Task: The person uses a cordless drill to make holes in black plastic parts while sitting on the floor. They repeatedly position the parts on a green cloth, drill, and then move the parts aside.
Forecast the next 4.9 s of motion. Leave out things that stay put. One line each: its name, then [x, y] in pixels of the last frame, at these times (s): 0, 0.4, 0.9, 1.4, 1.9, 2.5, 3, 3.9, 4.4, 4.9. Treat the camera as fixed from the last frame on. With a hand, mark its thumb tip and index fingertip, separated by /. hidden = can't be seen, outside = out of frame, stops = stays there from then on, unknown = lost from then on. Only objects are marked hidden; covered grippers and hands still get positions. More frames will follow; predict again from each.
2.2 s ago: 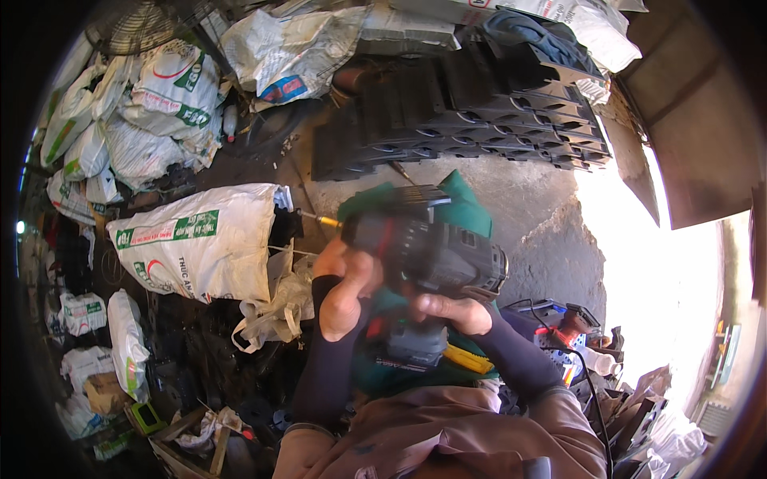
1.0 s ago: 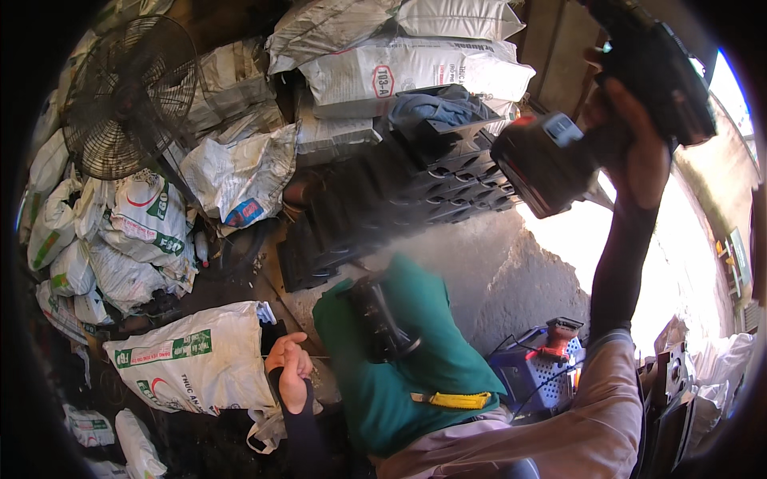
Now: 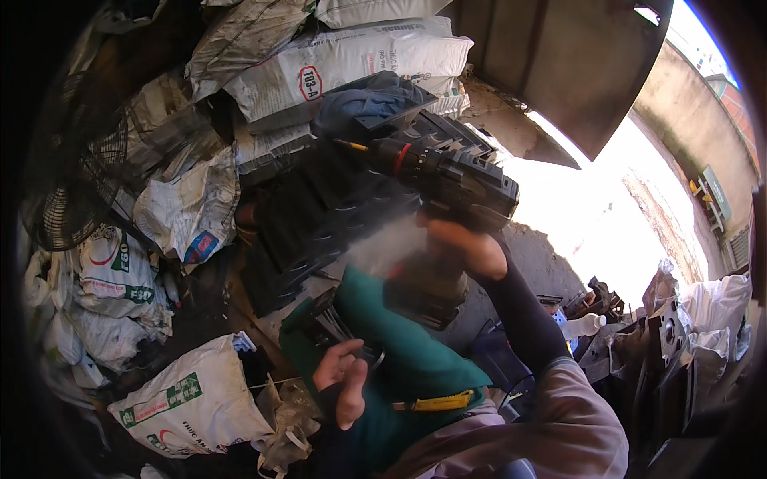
black cordless drill: [453, 198] [455, 213] [431, 254] [416, 260] [399, 281] [381, 294] [355, 328] [360, 332] [362, 331] [371, 327]
black and red drill battery: [423, 297] [423, 307] [443, 297] [431, 305] [433, 299] [435, 293] [421, 316] stops
yellow drill bit: [352, 145] [358, 160] [345, 194] [338, 211] [334, 220] [328, 231] [323, 252] [336, 251] [341, 247] [351, 243]
left hand: [357, 361]/[355, 345] [379, 355]/[375, 341] [342, 353]/[339, 340] [307, 351]/[312, 353] [361, 344]/[357, 338] [383, 338]/[362, 312] [398, 366]/[349, 334] [388, 378]/[346, 342] [391, 378]/[356, 340] [407, 378]/[358, 340]
right hand: [430, 222]/[423, 214] [431, 243]/[421, 239] [417, 274]/[414, 234] [404, 284]/[401, 245] [396, 299]/[398, 243] [384, 314]/[386, 259] [373, 345]/[375, 291] [378, 354]/[381, 325] [381, 347]/[381, 317] [382, 344]/[390, 321]

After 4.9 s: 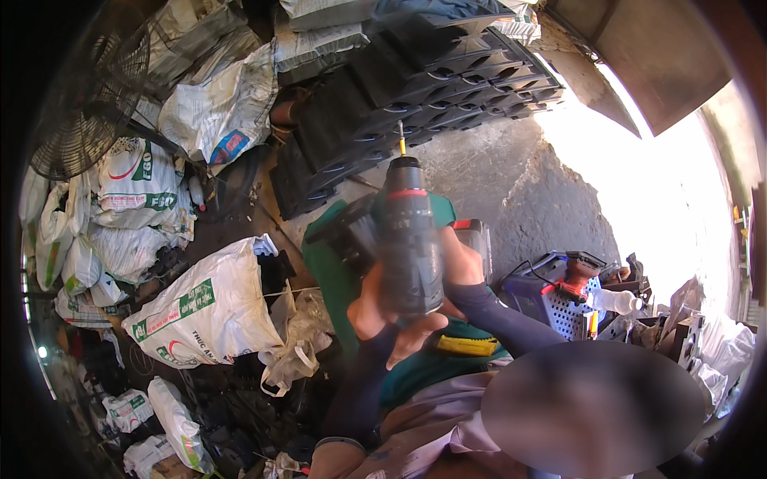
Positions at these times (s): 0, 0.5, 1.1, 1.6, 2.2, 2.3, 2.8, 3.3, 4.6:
black cordless drill: [411, 245] [434, 233] [436, 234] [460, 194] [481, 177] [482, 176] [486, 179] [475, 181] [490, 192]
black and red drill battery: [473, 243] [478, 234] [478, 235] [447, 265] [473, 262] stops
yellow drill bit: [403, 143] [424, 133] [427, 133] [441, 112] [460, 111] [461, 111] [465, 113] [451, 113] [461, 119]
left hand: [442, 315]/[394, 259] [450, 304]/[402, 251] [455, 309]/[409, 252] [429, 290]/[405, 257] [433, 289]/[416, 262] [435, 290]/[419, 264] [442, 293]/[427, 268] [428, 293]/[415, 270] [371, 286]/[353, 274]
right hand: [420, 267]/[434, 242] [433, 259]/[447, 227] [435, 259]/[450, 233] [438, 226]/[450, 200] [451, 208]/[462, 194] [452, 206]/[462, 198] [453, 209]/[463, 203] [447, 215]/[453, 194] [456, 225]/[462, 220]

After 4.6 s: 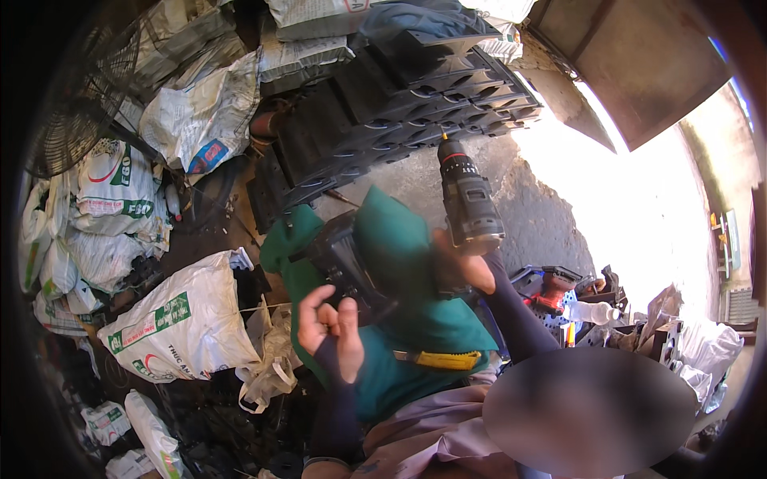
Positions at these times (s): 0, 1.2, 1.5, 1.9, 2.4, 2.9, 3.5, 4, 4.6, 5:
black cordless drill: [470, 206] [478, 214] [481, 218] [475, 238] [457, 247] [479, 220] [489, 195] [442, 208] [427, 202] [432, 209]
black and red drill battery: [451, 278] [468, 278] [472, 282] [488, 292] [482, 299] [481, 296] [483, 293] [452, 306] [440, 313] [450, 318]
yellow drill bit: [443, 134] [410, 171] [406, 182] [388, 237] [373, 265] [400, 217] [404, 180] [358, 205] [347, 202] [337, 201]
black plastic part: [345, 266] [345, 266] [345, 266] [325, 262] [320, 253] [279, 273] [169, 350] [232, 399] hidden hidden
green cloth: [401, 305] [401, 305] [401, 305] [401, 305] [401, 305] [401, 305] [401, 305] [401, 305] [326, 301] [351, 298]
left hand: [353, 298]/[335, 286] [279, 330]/[287, 328] [289, 338]/[288, 329] [319, 319]/[317, 300] [324, 314]/[322, 287] [313, 315]/[327, 308] [216, 326]/[236, 318] [242, 365]/[251, 357] [383, 299]/[369, 287] [396, 303]/[392, 298]
right hand: [436, 238]/[442, 233] [463, 243]/[460, 231] [471, 240]/[466, 237] [481, 271]/[471, 264] [461, 279]/[448, 273] [477, 255]/[460, 237] [489, 227]/[477, 206] [429, 244]/[421, 215] [401, 250]/[392, 222] [441, 250]/[425, 217]

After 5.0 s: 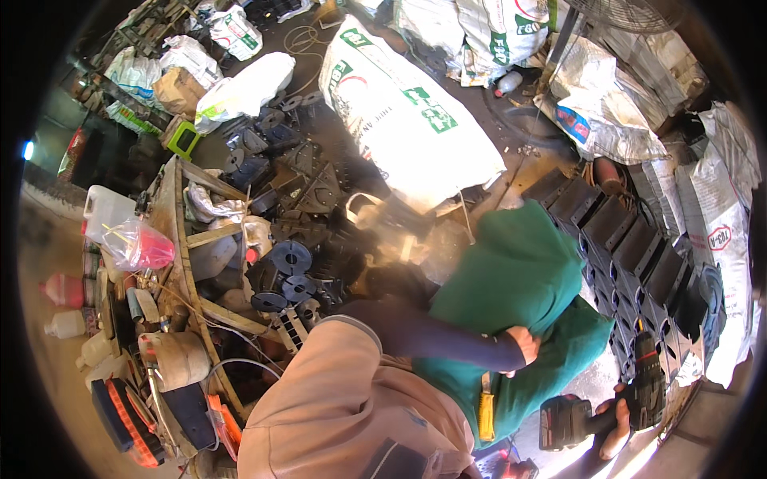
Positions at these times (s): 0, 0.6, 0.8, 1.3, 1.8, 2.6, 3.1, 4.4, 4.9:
black cordless drill: [642, 390] [656, 394] [660, 389] [649, 386] [682, 273] hidden outside [671, 45] outside
black and red drill battery: [563, 423] [571, 420] [576, 411] [571, 409] [630, 297] hidden [667, 13] [689, 76] outside
yellow drill bit: [639, 323] [656, 321] [661, 317] [647, 315] [658, 213] hidden hidden hidden hidden
green cloth: [515, 317] [527, 285] [450, 198] [381, 207] stops
left hand: [516, 359]/[518, 352] [502, 223]/[499, 227] [391, 159]/[397, 160] [421, 233]/[420, 227] [531, 240]/[525, 237] [455, 148]/[467, 168] [417, 151]/[419, 150] [475, 290]/[478, 292] [384, 181]/[407, 194]
right hand: [623, 405]/[630, 384] [632, 404]/[639, 386] [638, 399]/[643, 382] [632, 393]/[641, 374] [664, 286]/[664, 274] unknown

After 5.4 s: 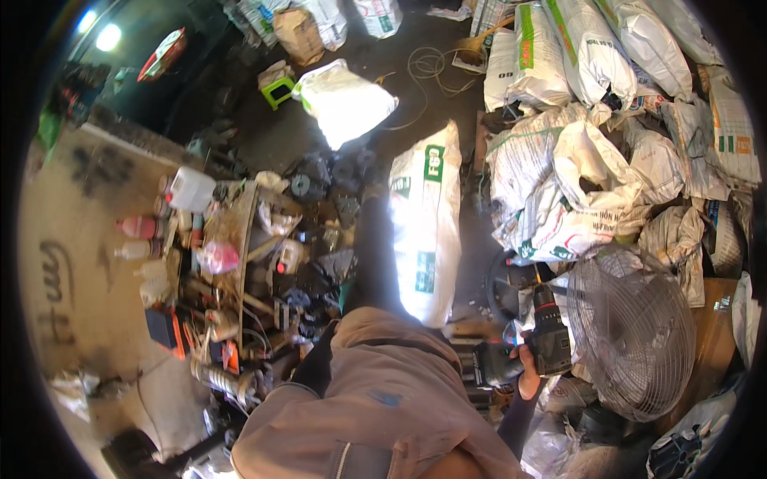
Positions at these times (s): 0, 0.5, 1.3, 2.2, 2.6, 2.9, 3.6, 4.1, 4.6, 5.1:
black cordless drill: [548, 340] [469, 102] outside outside outside outside outside outside outside outside
black and red drill battery: [491, 364] [421, 130] outside outside outside outside outside outside outside outside
left hand: [342, 304]/[348, 310] [334, 162]/[341, 164] outside outside outside outside outside outside outside outside
right hand: [522, 347]/[530, 334] [446, 113]/[453, 111] outside outside outside outside outside outside stops

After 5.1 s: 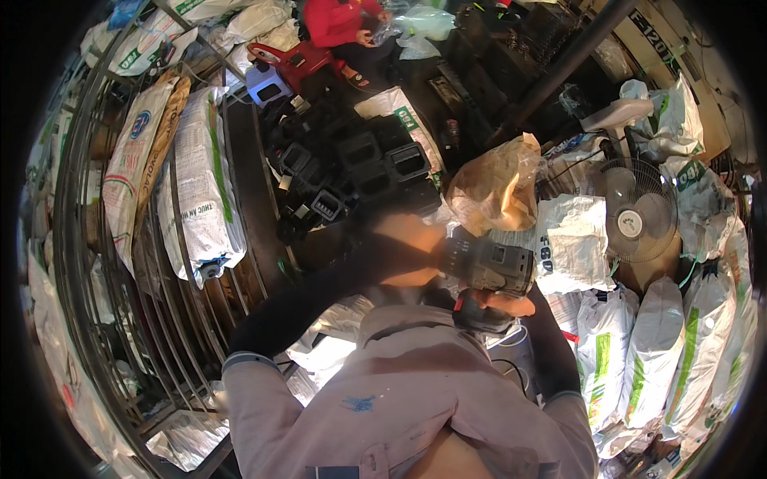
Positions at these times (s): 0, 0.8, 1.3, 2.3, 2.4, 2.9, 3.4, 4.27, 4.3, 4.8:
black cordless drill: [489, 266] [479, 282] [538, 236] [462, 232] [461, 236] [476, 229] [482, 234] [399, 222] [389, 220] [222, 164]
black and red drill battery: [483, 314] [477, 322] [438, 299] [396, 300] [391, 311] [310, 261] [336, 296] [325, 342] [321, 340] [219, 263]
left hand: [432, 265]/[432, 246] [415, 287]/[407, 264] [393, 257]/[405, 249] [376, 282]/[375, 273] [368, 288]/[371, 278] [296, 253]/[322, 240] [314, 270]/[339, 272] [293, 344]/[309, 326] [290, 340]/[305, 324] [203, 257]/[217, 249]
right hand: [476, 303]/[465, 281] [473, 297]/[466, 284] [515, 250]/[508, 230] [446, 242]/[438, 239] [447, 247]/[439, 246] [457, 245]/[454, 262] [481, 258]/[485, 255] [409, 241]/[403, 223] [400, 239]/[394, 218] [232, 174]/[232, 150]

